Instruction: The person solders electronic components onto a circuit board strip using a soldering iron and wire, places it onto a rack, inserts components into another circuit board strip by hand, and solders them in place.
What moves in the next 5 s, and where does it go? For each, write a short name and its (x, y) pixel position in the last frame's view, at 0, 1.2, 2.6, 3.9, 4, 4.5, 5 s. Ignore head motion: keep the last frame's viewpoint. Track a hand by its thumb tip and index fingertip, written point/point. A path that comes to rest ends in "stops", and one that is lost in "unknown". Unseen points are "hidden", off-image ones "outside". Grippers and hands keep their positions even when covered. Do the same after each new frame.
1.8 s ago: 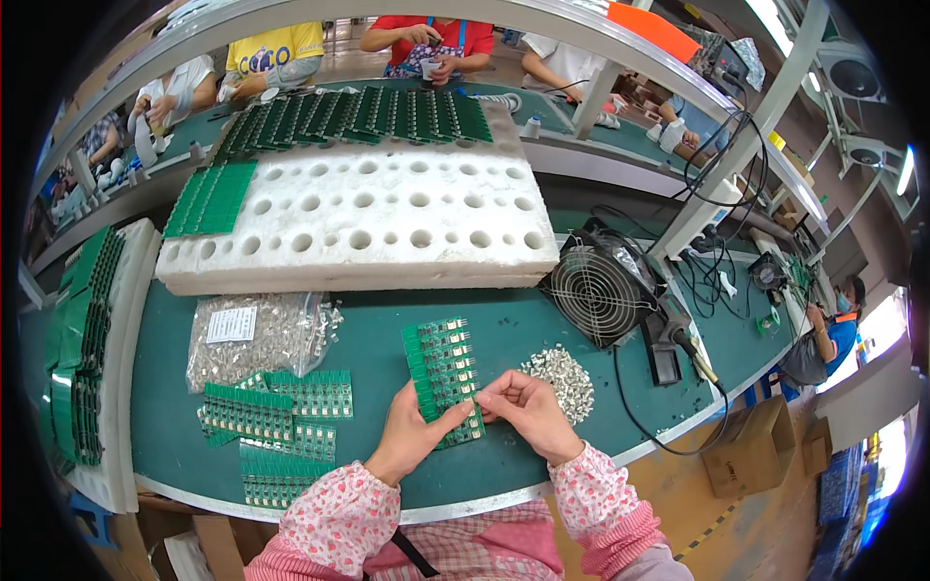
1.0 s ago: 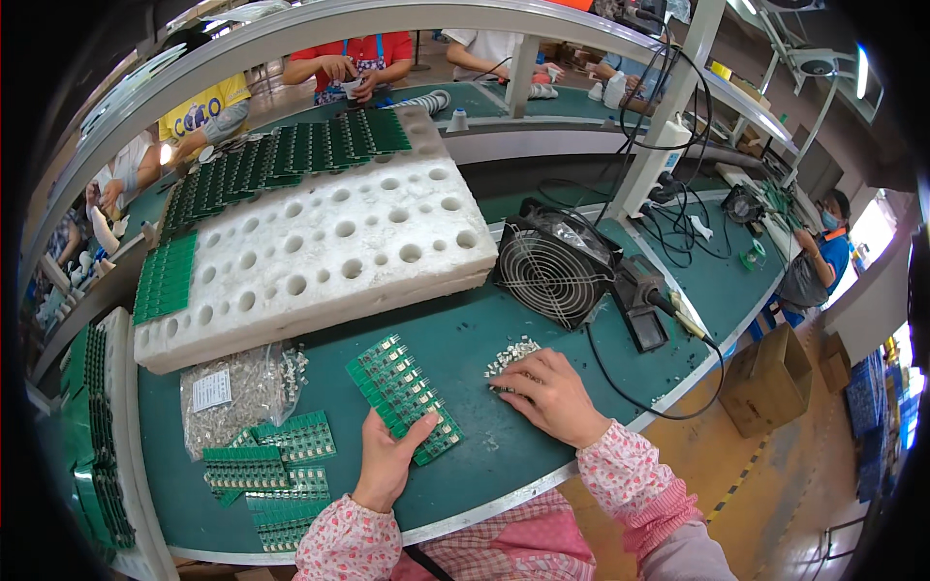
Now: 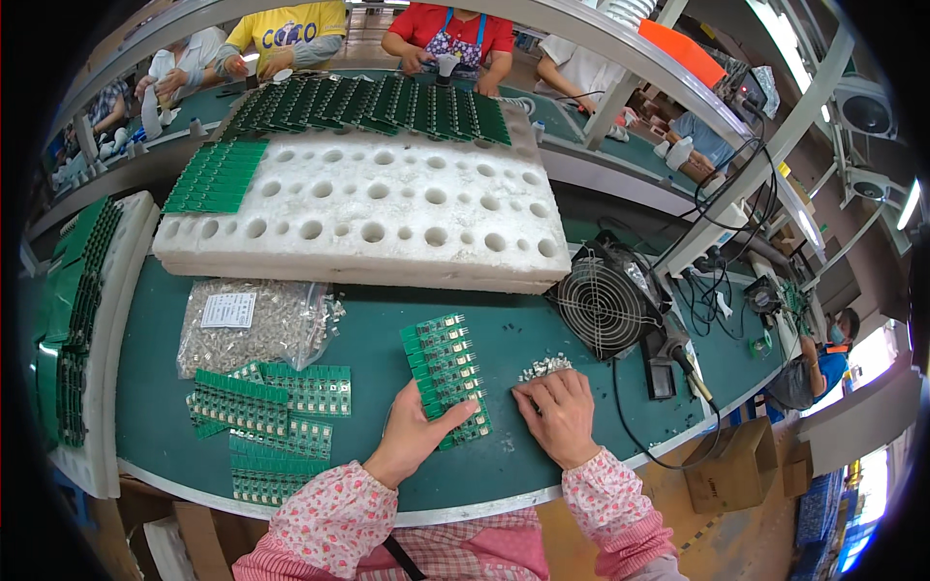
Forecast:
green circuit board strip: (446, 379) (444, 377) (442, 365) stops
right hand: (523, 396)/(527, 392) (484, 407)/(489, 403) (504, 406)/(505, 403) (494, 407)/(497, 402) (516, 395)/(518, 390) (532, 382)/(535, 374) (509, 414)/(517, 408)

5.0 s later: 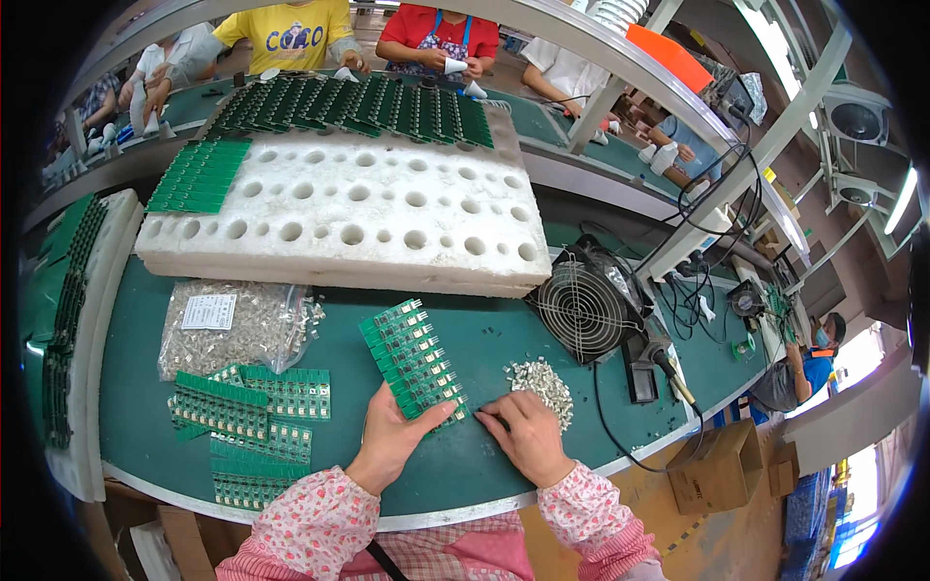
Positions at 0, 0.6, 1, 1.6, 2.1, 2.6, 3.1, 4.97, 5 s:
green circuit board strip: (414, 365) (417, 364) (417, 364) (410, 364) (428, 375) (444, 440) (455, 449) (440, 452) (440, 453)
thin solder wire: hidden hidden hidden hidden hidden (372, 455) (403, 438) (315, 435) (316, 436)
small metal connector: hidden (482, 415) (468, 415) (462, 409) hidden hidden hidden hidden hidden
left hand: (451, 404)/(434, 373) (453, 405)/(436, 375) (452, 407)/(436, 375) (448, 406)/(434, 375) (450, 426)/(437, 383) (452, 461)/(451, 418) (472, 465)/(472, 435) (379, 453)/(376, 444) (379, 454)/(376, 445)
right hand: (488, 415)/(496, 409) (490, 416)/(489, 410) (476, 414)/(473, 414) (468, 411)/(472, 406) (479, 431)/(475, 428) (495, 463)/(498, 454) (492, 464)/(496, 454) (504, 469)/(507, 453) (505, 469)/(507, 453)

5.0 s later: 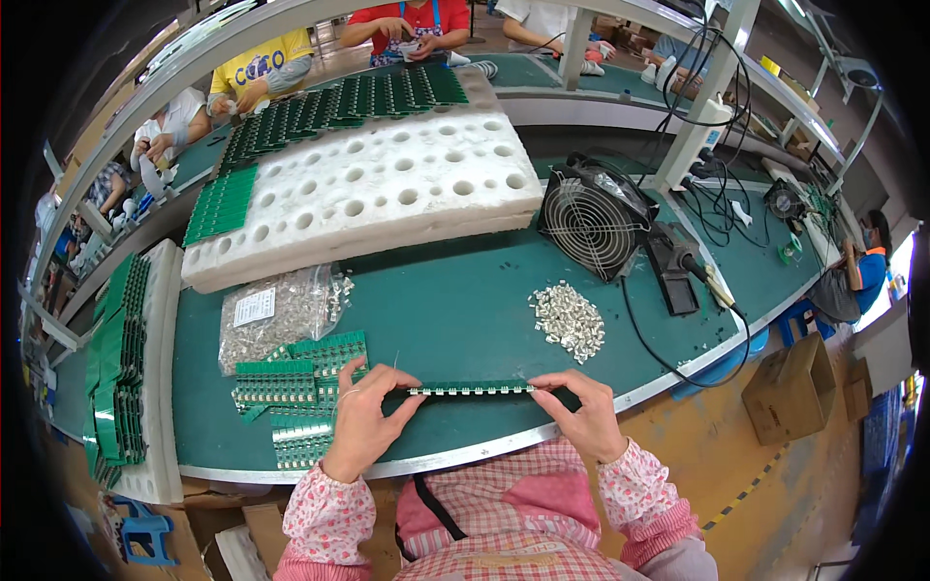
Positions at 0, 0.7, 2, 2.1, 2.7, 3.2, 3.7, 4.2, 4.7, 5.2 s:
green circuit board strip: (471, 388) (473, 400) (483, 420) stops
soldering iron: (705, 279) (705, 279) (705, 279) (705, 279) (705, 279) (720, 289) (635, 439) stops
thin solder wire: (356, 389) (359, 404) (372, 438) (373, 439) (403, 436) (432, 432) (461, 439) (464, 445) (465, 446) (456, 447)
left hand: (416, 398)/(411, 390) (421, 419)/(416, 407) (442, 445)/(434, 407) (441, 445)/(434, 409) (384, 424)/(421, 448) (502, 446)/(493, 456) (518, 453)/(511, 457) (521, 454)/(512, 457) (521, 453)/(513, 456) (517, 455)/(506, 459)
right hand: (537, 397)/(538, 381) (542, 399)/(542, 388) (537, 429)/(535, 389) (536, 429)/(534, 391) (664, 348)/(668, 323) (722, 282)/(713, 273) (609, 439)/(620, 426) (598, 442)/(611, 430) (599, 443)/(611, 431) (613, 439)/(621, 426)

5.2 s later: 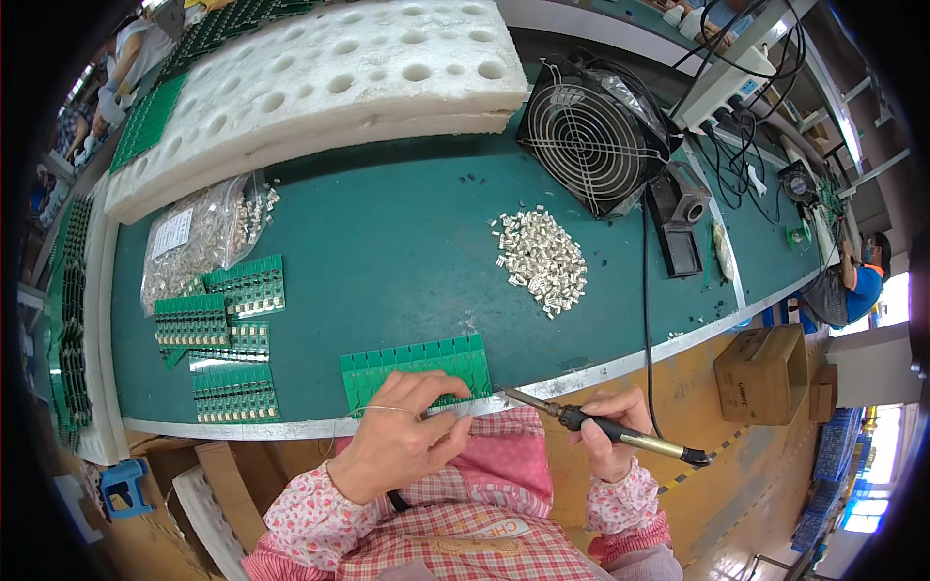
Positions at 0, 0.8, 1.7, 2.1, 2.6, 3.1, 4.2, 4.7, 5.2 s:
soldering iron: (607, 427) (588, 430) (526, 454) (524, 451) (574, 450) (564, 438) (566, 441) (552, 437) (551, 443)
thin solder wire: (387, 408) (389, 403) hidden hidden (370, 433) (369, 431) (362, 428) (365, 427) (354, 433)
left hand: (460, 424)/(447, 428) (460, 421)/(447, 424) (483, 467)/(464, 461) (434, 442)/(414, 446) (431, 427)/(415, 442) (430, 428)/(412, 441) (424, 429)/(406, 442) (427, 428)/(409, 438) (413, 430)/(394, 441)
right hand: (581, 422)/(594, 405) (556, 425)/(568, 412) (506, 451)/(498, 441) (516, 437)/(494, 423) (554, 437)/(566, 425) (548, 429)/(561, 421) (558, 429)/(572, 420) (545, 426)/(557, 418) (548, 430)/(562, 423)

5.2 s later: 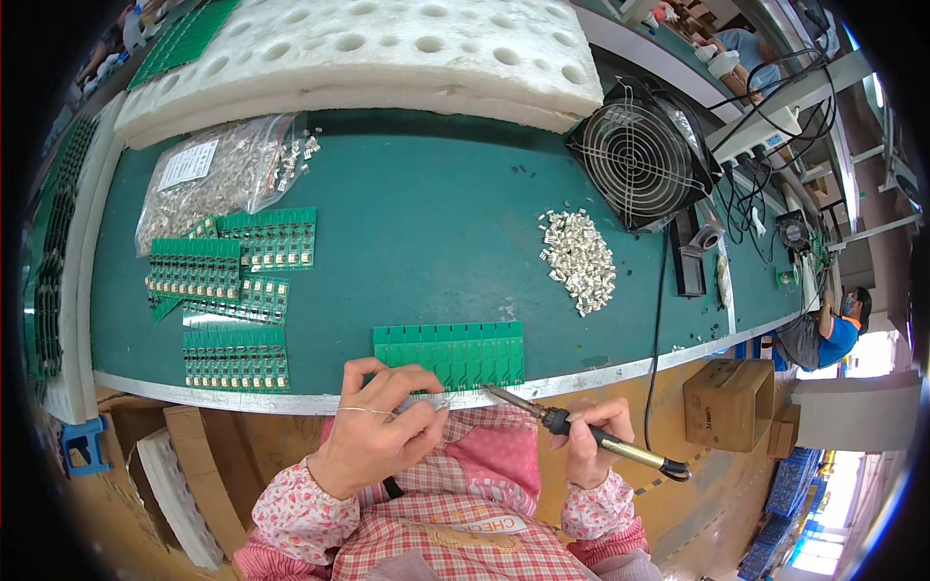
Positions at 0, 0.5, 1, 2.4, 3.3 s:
soldering iron: (587, 431) (578, 427) (576, 431) (564, 429) (556, 428)
thin solder wire: (372, 411) (370, 405) (372, 402) (360, 401) (353, 400)
right hand: (570, 421)/(583, 416) (558, 419)/(571, 410) (556, 420)/(568, 414) (545, 421)/(557, 413) (531, 417)/(544, 410)

